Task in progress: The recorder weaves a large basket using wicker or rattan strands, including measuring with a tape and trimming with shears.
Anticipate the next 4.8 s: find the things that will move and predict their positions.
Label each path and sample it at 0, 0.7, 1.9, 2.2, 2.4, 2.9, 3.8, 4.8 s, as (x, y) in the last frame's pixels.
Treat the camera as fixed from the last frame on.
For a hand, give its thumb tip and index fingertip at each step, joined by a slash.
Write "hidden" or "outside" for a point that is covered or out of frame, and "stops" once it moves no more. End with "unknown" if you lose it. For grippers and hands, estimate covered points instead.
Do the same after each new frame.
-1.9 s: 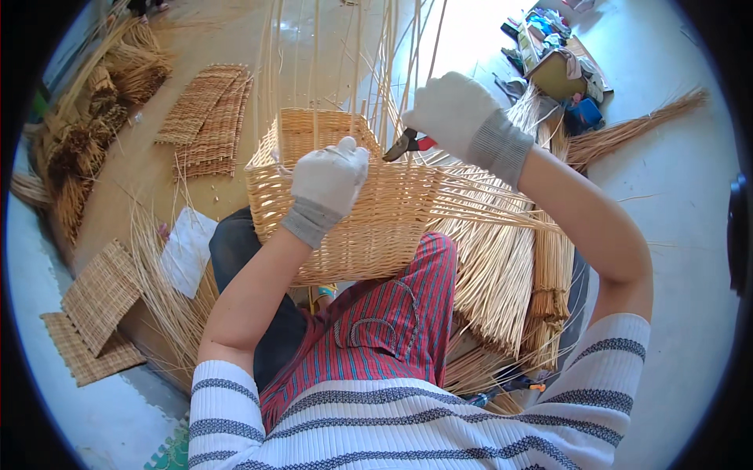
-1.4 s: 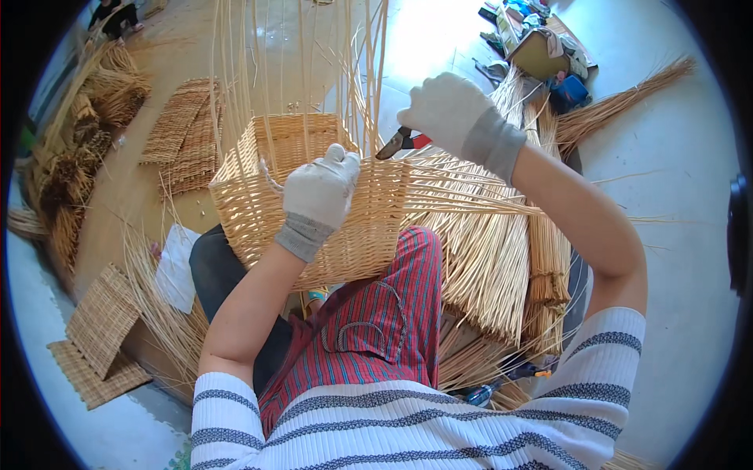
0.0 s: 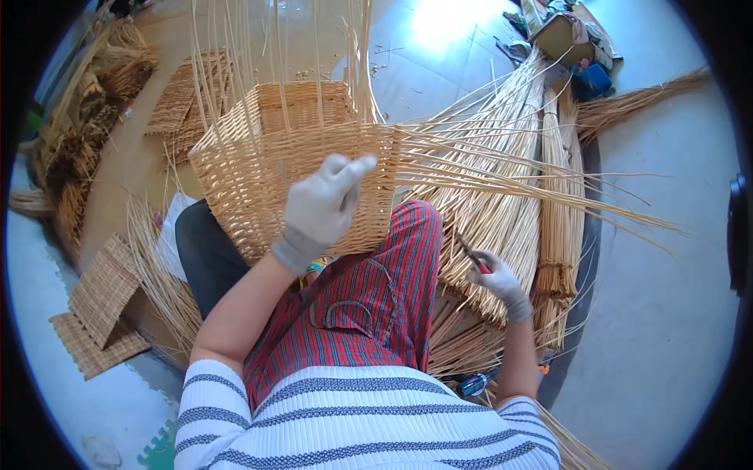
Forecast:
woven wicker basket: (296, 174) (293, 188) (300, 180) (297, 180) (301, 167) (298, 116) (295, 122) (298, 114)
red-handled shears: (474, 257) (480, 273) stops
blue and white tape measure: hidden (345, 248) (454, 126) (460, 155) (380, 231) (330, 241) (326, 253) (345, 237)
left hand: (355, 188)/(370, 169) (343, 237)/(334, 231) (193, 137)/(192, 145) (277, 212)/(263, 180) (298, 210)/(295, 163) (289, 135)/(291, 87) (289, 141)/(290, 91) (290, 126)/(292, 77)
right hand: (468, 280)/(474, 256) (336, 260)/(344, 211) (440, 124)/(450, 121) (451, 158)/(454, 161) (374, 226)/(374, 228) (326, 216)/(328, 224) (322, 237)/(323, 237) (345, 217)/(344, 221)

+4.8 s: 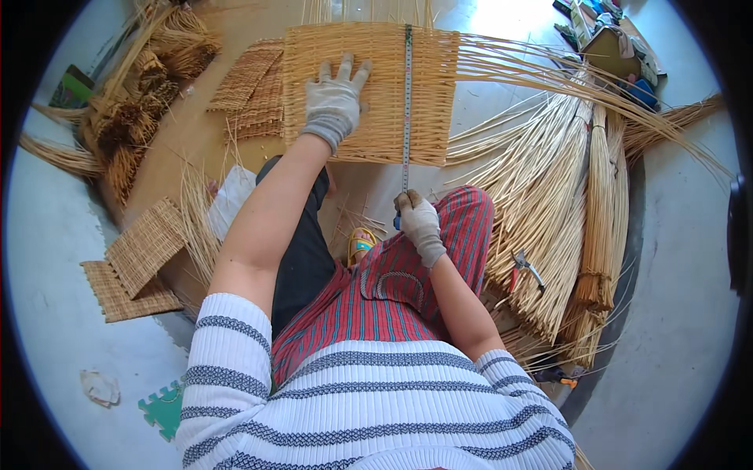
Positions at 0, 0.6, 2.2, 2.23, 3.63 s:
woven wicker basket: (369, 94) (378, 121) (379, 126) (374, 128) (371, 143)
blue and white tape measure: (401, 216) (410, 206) (503, 186) (509, 173) (469, 124)
left hand: (362, 103)/(366, 60) (458, 81)/(446, 55) (296, 111)/(284, 94) (288, 118)/(277, 106) (282, 100)/(265, 124)
right hand: (403, 196)/(402, 202) (433, 196)/(422, 193) (501, 159)/(484, 170) (510, 142)/(493, 152) (469, 102)/(461, 111)

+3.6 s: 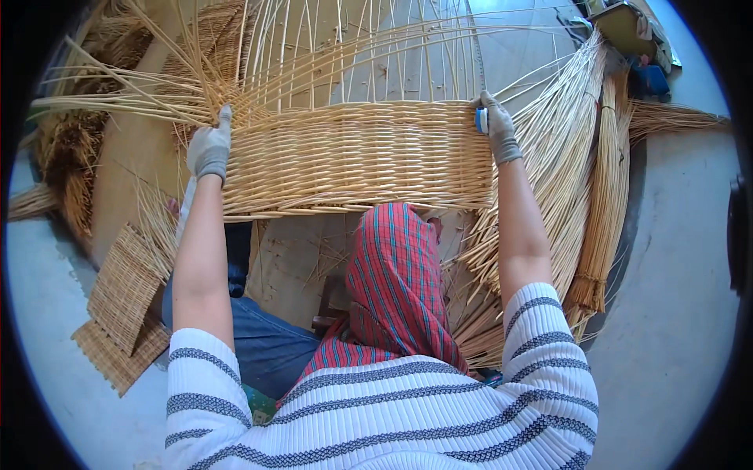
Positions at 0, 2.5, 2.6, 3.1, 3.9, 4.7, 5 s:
woven wicker basket: (355, 153) (351, 188) (352, 189) (353, 188) (355, 187) (354, 187) (352, 182)
blue and white tape measure: (482, 120) (464, 214) (465, 218) (445, 242) (427, 151) (551, 158) (544, 153)
left hand: (228, 105)/(213, 135) (231, 211)/(212, 196) (235, 211)/(212, 194) (233, 224)/(216, 206) (195, 140)/(198, 134) (191, 137)/(193, 133) (190, 137)/(191, 135)
right hand: (485, 91)/(472, 101) (481, 192)/(467, 191) (483, 196)/(469, 195) (436, 221)/(429, 229) (387, 139)/(402, 145) (525, 142)/(531, 146) (524, 136)/(529, 139)

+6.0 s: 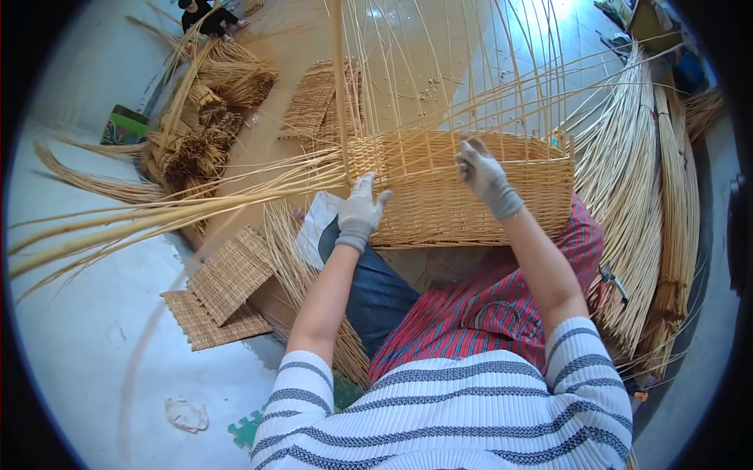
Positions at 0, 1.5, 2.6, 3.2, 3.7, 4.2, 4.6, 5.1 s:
left hand: (386, 193)/(371, 176) (403, 210)/(390, 208) (404, 208)/(399, 207) (402, 194)/(394, 185) (446, 192)/(443, 198) (491, 182)/(487, 199) (529, 189)/(523, 177) (540, 191)/(530, 186)
right hand: (463, 150)/(461, 150) (312, 359)/(284, 363) (440, 193)/(442, 198) (500, 195)/(500, 191) (509, 168)/(512, 157) (519, 128)/(523, 94) (586, 184)/(590, 176) (585, 182)/(582, 176)

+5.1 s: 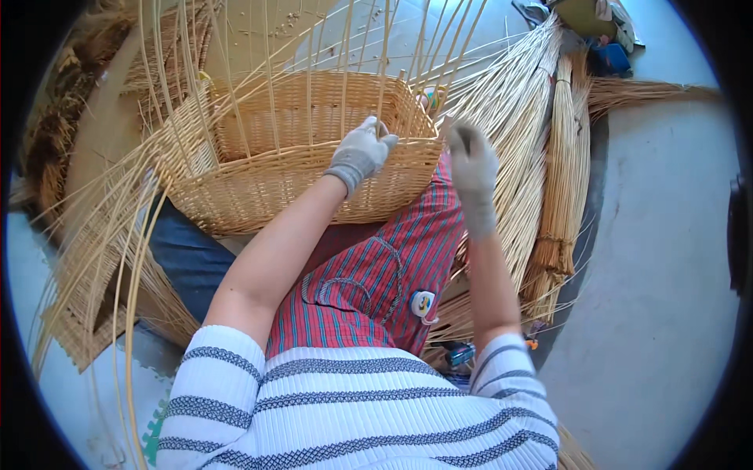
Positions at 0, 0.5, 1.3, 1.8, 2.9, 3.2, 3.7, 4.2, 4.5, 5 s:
woven wicker basket: (300, 153) (296, 147) (296, 147) (296, 147) (293, 139) (306, 144) stops
left hand: (393, 141)/(381, 133) (183, 223)/(183, 216) (126, 244)/(131, 214) (156, 198)/(157, 171) (208, 168)/(187, 164) (210, 168)/(189, 162) (196, 174)/(190, 170) (245, 147)/(244, 157) (265, 142)/(251, 144) (254, 130)/(247, 126)
right hand: (454, 135)/(451, 127) (469, 82)/(479, 74) (128, 310)/(105, 257) (165, 330)/(171, 314) (277, 144)/(276, 139) (189, 103)/(184, 79) (305, 127)/(315, 104) (258, 80)/(255, 29) (355, 136)/(355, 127) (392, 139)/(399, 137)

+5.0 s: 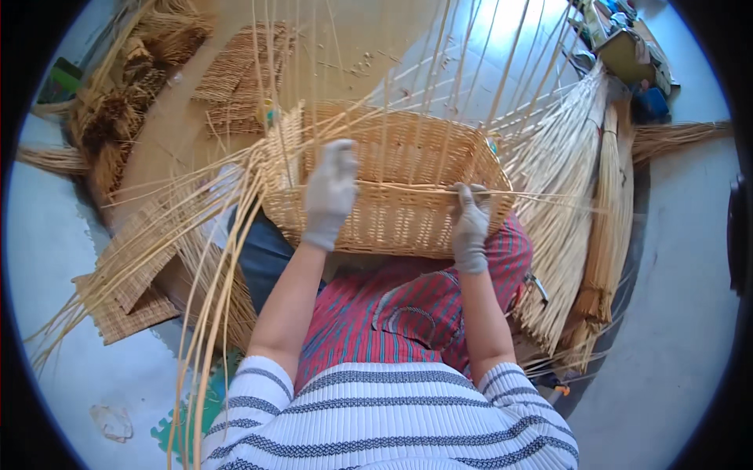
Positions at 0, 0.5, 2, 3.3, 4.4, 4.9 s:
left hand: (352, 162)/(343, 156) (392, 172)/(385, 176) (498, 189)/(495, 164) (329, 210)/(313, 198) (276, 231)/(269, 213) (316, 180)/(318, 173)
right hand: (469, 186)/(474, 185) (487, 190)/(491, 178) (557, 171)/(559, 168) (506, 170)/(523, 166) (389, 165)/(396, 163) (353, 123)/(369, 89)

